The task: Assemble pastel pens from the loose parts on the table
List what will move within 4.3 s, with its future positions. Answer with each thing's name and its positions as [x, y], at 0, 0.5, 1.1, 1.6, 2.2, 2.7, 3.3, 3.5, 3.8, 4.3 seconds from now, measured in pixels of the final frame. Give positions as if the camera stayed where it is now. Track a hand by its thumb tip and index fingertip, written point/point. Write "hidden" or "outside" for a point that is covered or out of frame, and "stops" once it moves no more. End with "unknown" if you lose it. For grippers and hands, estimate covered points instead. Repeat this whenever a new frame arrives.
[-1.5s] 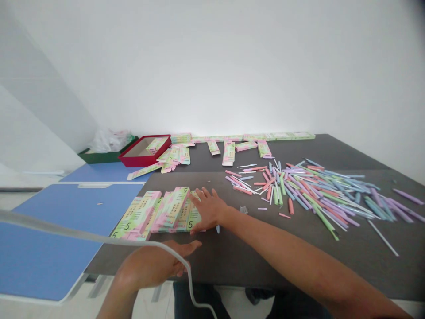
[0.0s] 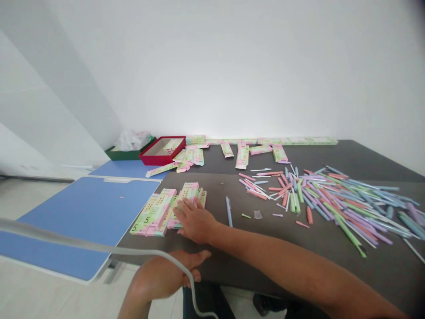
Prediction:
green and pink pen box: [188, 198] [179, 201] stops
green and pink pen box: [201, 198] [201, 198] [195, 208] [195, 206] [194, 205] [203, 196] [174, 193] stops
left hand: [193, 274]/[208, 256] [187, 280]/[205, 260] [183, 289]/[204, 270] [186, 290]/[206, 271] [189, 286]/[207, 267] [187, 286]/[206, 269] unknown
right hand: [176, 231]/[173, 209] [188, 224]/[198, 187] [199, 236]/[196, 193] [194, 232]/[191, 197] [186, 231]/[193, 198] [201, 210]/[202, 202] [167, 217]/[171, 208] [169, 219]/[172, 203] [224, 189]/[225, 183] [223, 209]/[223, 210]

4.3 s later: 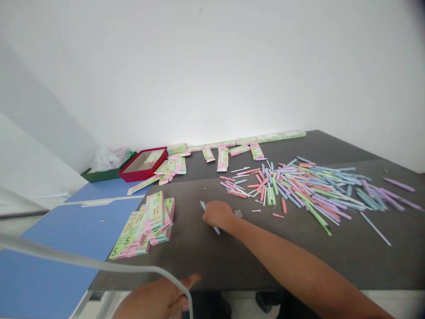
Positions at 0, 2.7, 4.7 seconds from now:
light blue pen: [211, 218] [205, 230] [204, 207]
right hand: [206, 216]/[207, 217] [197, 216]/[198, 197] [241, 216]/[233, 203]

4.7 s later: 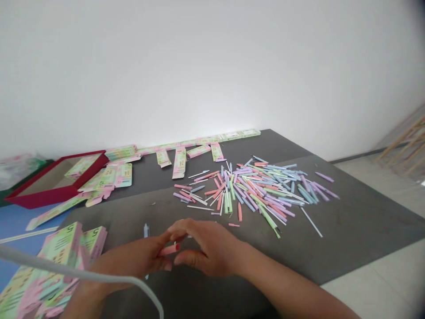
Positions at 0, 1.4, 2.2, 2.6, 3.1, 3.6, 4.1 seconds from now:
coral pink pen barrel: [170, 250] [170, 258] [173, 259] [174, 261] [170, 261] [158, 252] [150, 247]
small pink pen plunger: [234, 225] hidden [203, 230] [203, 244] [203, 239] [200, 237] [199, 235]
left hand: [168, 260]/[181, 234] [159, 276]/[180, 238] [166, 278]/[180, 251] [162, 286]/[181, 248] [159, 282]/[177, 247] [151, 271]/[166, 246] [143, 265]/[158, 243]
right hand: [176, 257]/[169, 237] [226, 194]/[230, 195] [207, 227]/[205, 225] [212, 242]/[210, 245] [206, 238]/[209, 239] [205, 240]/[204, 239] [207, 242]/[203, 245]

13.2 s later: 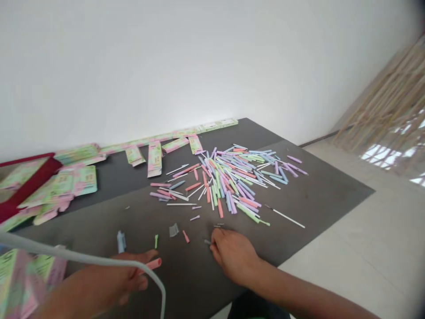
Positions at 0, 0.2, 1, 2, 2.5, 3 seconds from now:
coral pink pen barrel: hidden [149, 268] [147, 269] [119, 263] [116, 266] [120, 268]
small blue pen plunger: [208, 242] [202, 235] [192, 226] hidden hidden hidden
right hand: [215, 245]/[216, 244] [206, 238]/[208, 237] [195, 232]/[197, 229] [187, 229]/[190, 229] [190, 229]/[187, 231] [188, 241]/[193, 236]

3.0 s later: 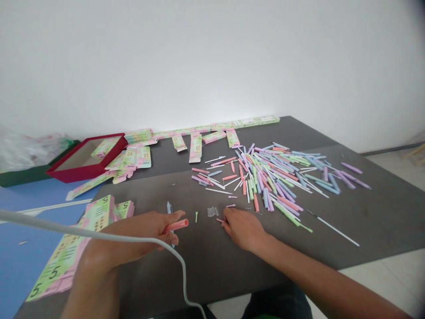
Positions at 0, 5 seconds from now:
small pink pen plunger: [220, 221] [231, 188]
right hand: [223, 223]/[226, 220] [232, 182]/[224, 188]

